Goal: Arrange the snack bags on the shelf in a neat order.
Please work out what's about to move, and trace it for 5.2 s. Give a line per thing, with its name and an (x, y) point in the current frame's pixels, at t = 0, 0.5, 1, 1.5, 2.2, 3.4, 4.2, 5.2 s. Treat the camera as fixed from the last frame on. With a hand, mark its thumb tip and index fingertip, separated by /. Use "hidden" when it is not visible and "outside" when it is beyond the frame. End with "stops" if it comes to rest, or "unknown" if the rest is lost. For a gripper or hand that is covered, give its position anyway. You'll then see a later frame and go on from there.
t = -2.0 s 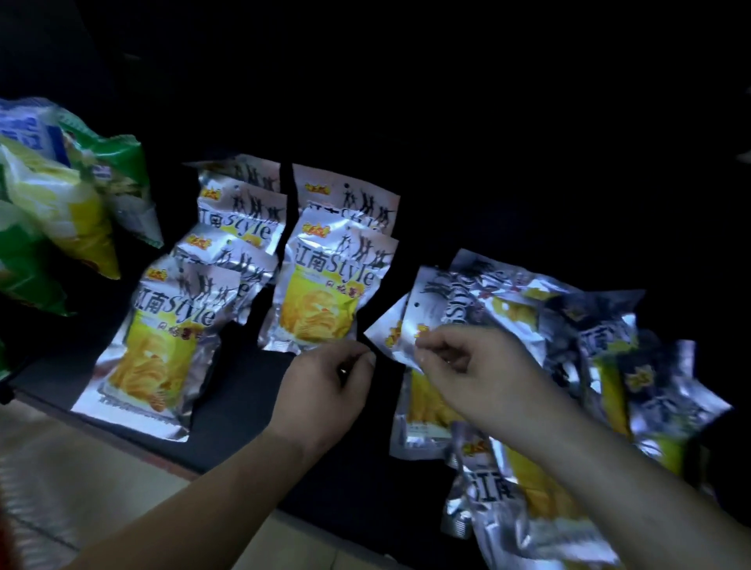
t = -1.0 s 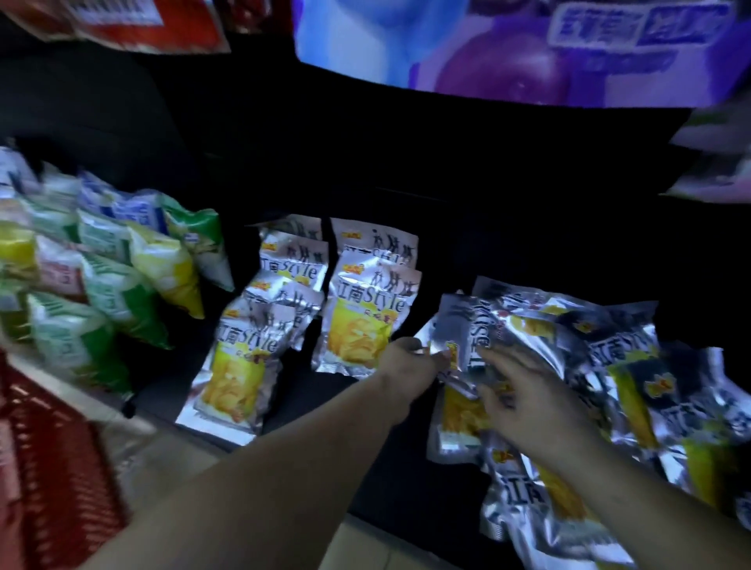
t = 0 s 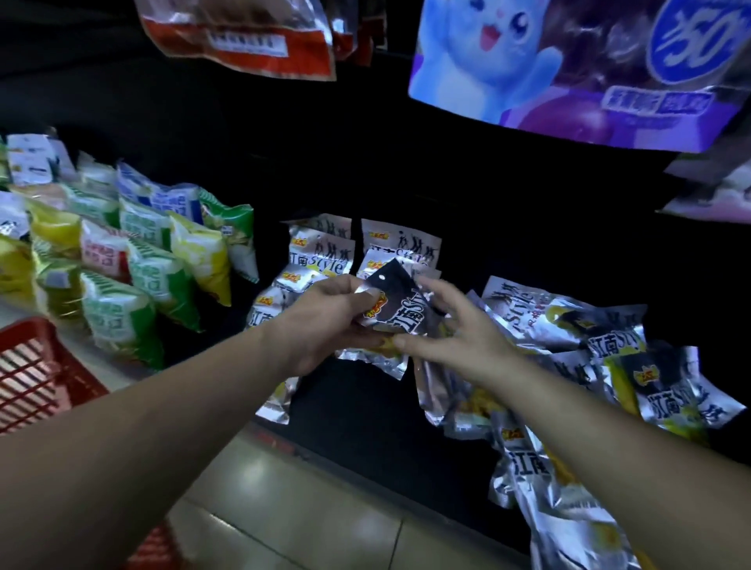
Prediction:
silver and yellow chip bag: (405, 323) (383, 340) (383, 338) (392, 337) (400, 343) (379, 343) (376, 363) (384, 354)
left hand: (381, 293)/(375, 300) (365, 321)/(344, 310) (341, 324)/(345, 314) (351, 316)/(333, 316) (347, 368)/(333, 355) (348, 397)/(341, 395) (350, 418)/(344, 381) (355, 390)/(339, 351)
right hand: (397, 338)/(411, 283) (405, 323)/(401, 311) (420, 331)/(414, 333) (442, 326)/(450, 318) (448, 305)/(441, 299) (382, 387)/(375, 354) (379, 391)/(379, 352) (384, 372)/(393, 342)

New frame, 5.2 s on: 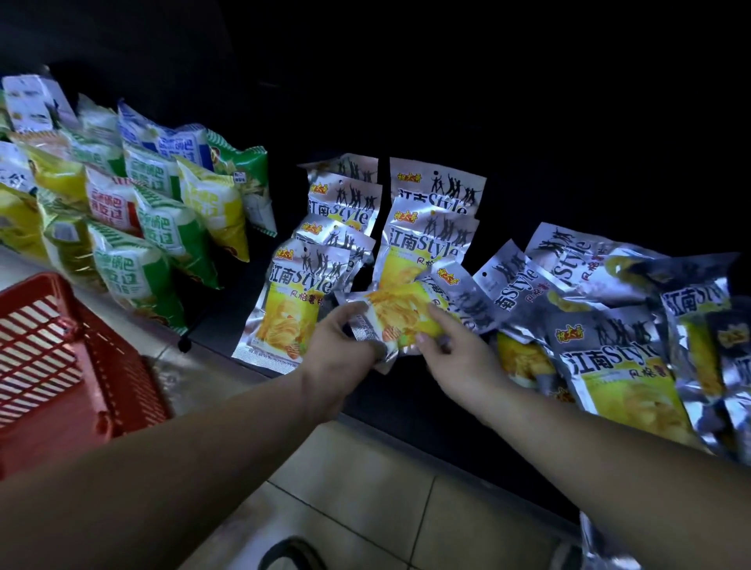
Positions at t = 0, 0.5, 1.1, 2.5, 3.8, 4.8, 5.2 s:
silver and yellow chip bag: (420, 311) (417, 302) (401, 296) (402, 285) (414, 261) stops
silver and yellow chip bag: (622, 385) (622, 385) (622, 385) (622, 385) (546, 349) (394, 342) (384, 346)
left hand: (387, 351)/(368, 309) (393, 370)/(368, 313) (393, 360)/(396, 323) (449, 338)/(453, 307) (490, 298)/(500, 284) (345, 356)/(356, 343) (391, 403)/(381, 341)
right hand: (420, 331)/(428, 298) (432, 325)/(424, 282) (424, 321)/(422, 270) (468, 346)/(467, 340) (566, 327)/(585, 263) (430, 354)/(430, 292) (406, 349)/(407, 302)

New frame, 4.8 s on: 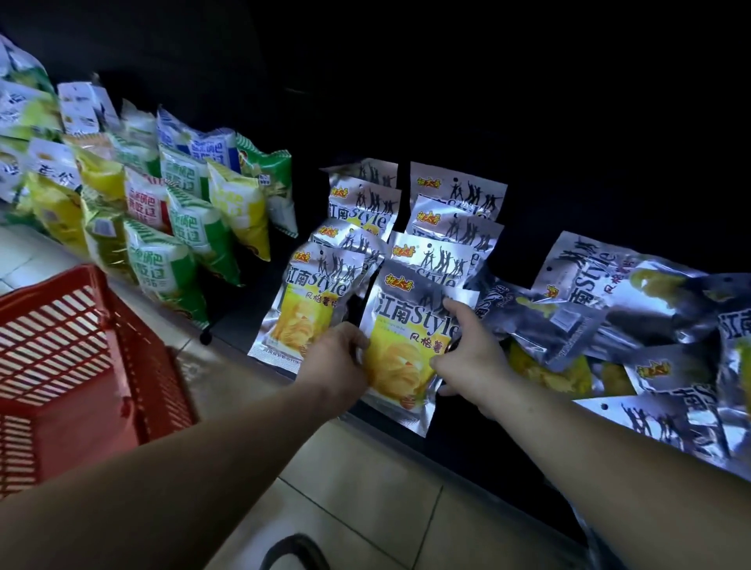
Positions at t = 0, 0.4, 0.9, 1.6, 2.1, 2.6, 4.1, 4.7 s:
silver and yellow chip bag: (537, 320) (537, 320) (537, 320) (555, 317) (558, 329) (560, 324) (607, 361) (625, 364)
silver chip bag with potato picture: (645, 425) (645, 425) (645, 425) (645, 425) (645, 425) (696, 533) outside outside
silver and yellow chip bag: (731, 338) (731, 338) (731, 338) (731, 338) (731, 338) (731, 338) outside outside
left hand: (355, 359)/(367, 346) (399, 408)/(392, 346) (400, 403)/(392, 338) (492, 376)/(481, 323) (565, 387)/(539, 342) (543, 384)/(533, 352) (656, 471)/(606, 385) (612, 413)/(594, 385)
right hand: (440, 362)/(444, 299) (416, 355)/(420, 307) (426, 350)/(424, 321) (558, 348)/(548, 325) (599, 392)/(599, 346) (562, 434)/(563, 347) (741, 467)/outside (668, 477)/(652, 390)

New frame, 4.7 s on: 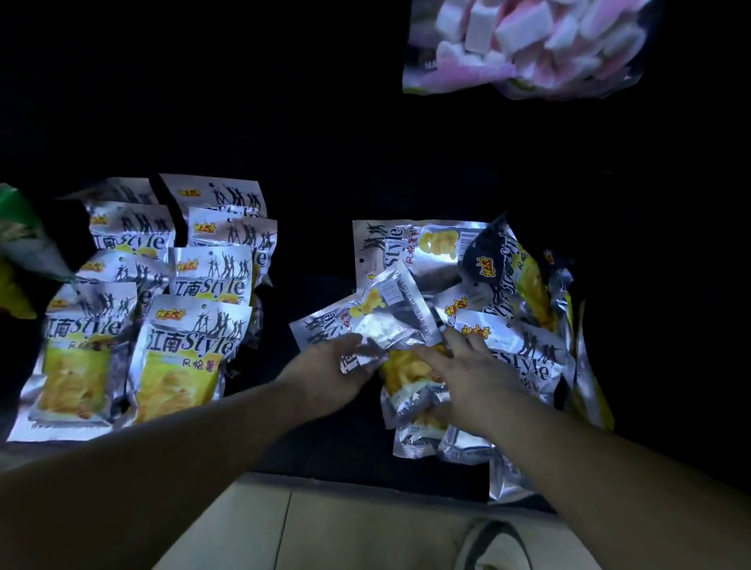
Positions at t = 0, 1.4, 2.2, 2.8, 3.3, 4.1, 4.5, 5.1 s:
silver and yellow chip bag: (366, 320) (309, 286) (308, 327) (283, 332) (314, 272) (326, 268) (320, 279) (320, 296)
silver and yellow chip bag: hidden (387, 363) (387, 363) (387, 363) (387, 363) (376, 350) (377, 351) (373, 356)
silver chip bag with potato picture: (505, 364) hidden hidden hidden hidden (520, 364) stops
left hand: (379, 365)/(373, 345) (248, 234)/(243, 230) (268, 348)/(253, 328) (225, 326)/(232, 322) (318, 354)/(319, 308) (332, 334)/(339, 278) (326, 345)/(334, 293) (311, 360)/(318, 315)
right hand: (436, 401)/(410, 334) (323, 263)/(326, 256) (371, 288)/(358, 234) (317, 279)/(335, 210) (348, 268)/(331, 196) (381, 387)/(368, 321) (395, 374)/(377, 336) (358, 349)/(370, 318)

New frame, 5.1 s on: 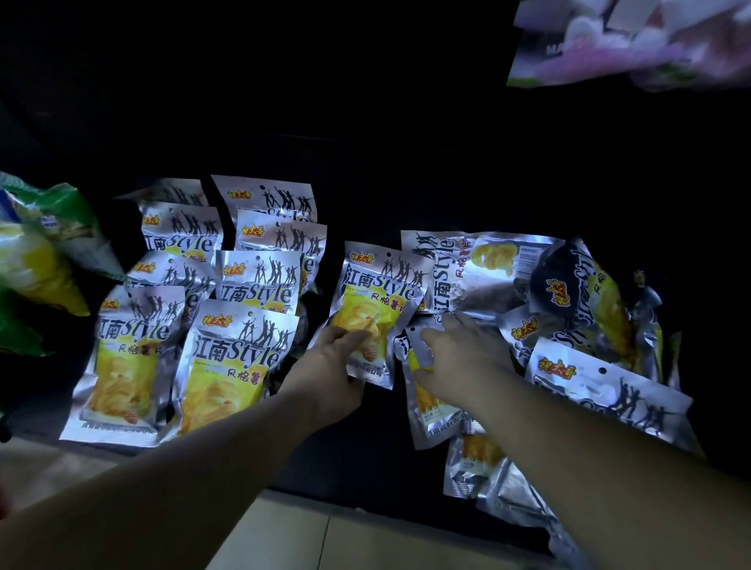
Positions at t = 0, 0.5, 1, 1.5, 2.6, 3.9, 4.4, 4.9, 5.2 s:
silver and yellow chip bag: (370, 308) (371, 305) (362, 307) (341, 280) (368, 271) (371, 216) stops
silver and yellow chip bag: (432, 382) (436, 352) (469, 308) (393, 354) (334, 356) (344, 304) (339, 270) (352, 274) (352, 290)
silver and yellow chip bag: hidden hidden (404, 407) (404, 407) (404, 407) (404, 407) (404, 407) (404, 407) (412, 388)
left hand: (359, 377)/(366, 328) (364, 385)/(369, 329) (371, 381)/(360, 318) (354, 354)/(357, 327) (349, 416)/(349, 362) (360, 369)/(358, 319) (368, 341)/(356, 288) (373, 346)/(367, 295) (348, 359)/(352, 310)
right hand: (412, 369)/(423, 335) (447, 352)/(444, 346) (497, 276)/(508, 281) (450, 259)/(457, 270) (405, 298)/(398, 282) (397, 301)/(381, 268) (391, 292)/(372, 236) (390, 316)/(388, 299) (397, 404)/(407, 331)

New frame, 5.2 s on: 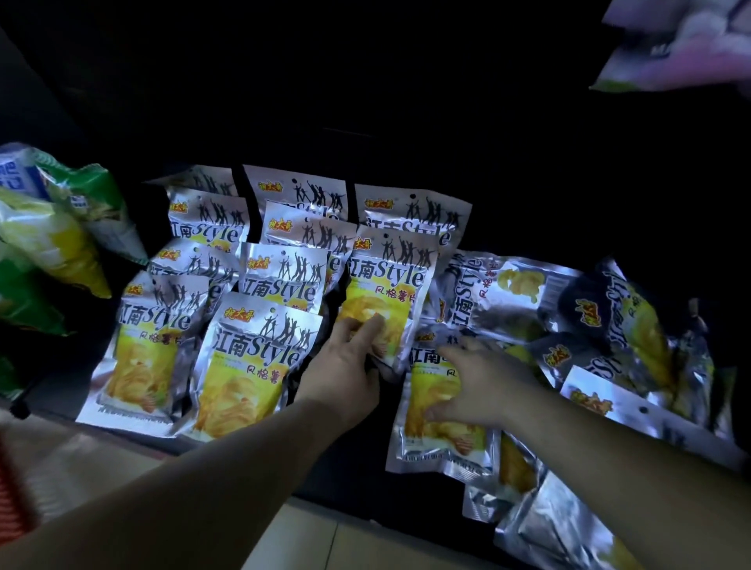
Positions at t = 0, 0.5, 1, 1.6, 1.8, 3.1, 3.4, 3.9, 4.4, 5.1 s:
silver and yellow chip bag: (385, 296) (382, 318) (359, 278) (359, 278) (372, 275) (403, 248) stops
silver and yellow chip bag: (444, 405) (457, 371) (411, 354) (363, 361) (365, 361) (376, 325) (388, 320) (390, 323) (391, 334) (383, 349)
left hand: (370, 365)/(377, 314) (385, 369)/(380, 327) (391, 337)/(380, 325) (380, 410)/(375, 342) (392, 406)/(376, 340) (385, 375)/(363, 315) (394, 372)/(374, 312) (398, 381)/(385, 326) (377, 374)/(375, 314) (505, 443)/(500, 423)
right hand: (420, 417)/(433, 340) (441, 367)/(462, 302) (415, 343)/(441, 276) (378, 332)/(411, 276) (403, 302)/(419, 274) (423, 351)/(404, 312) (406, 349)/(400, 312) (402, 351)/(410, 308) (419, 356)/(416, 318) (558, 410)/(578, 425)

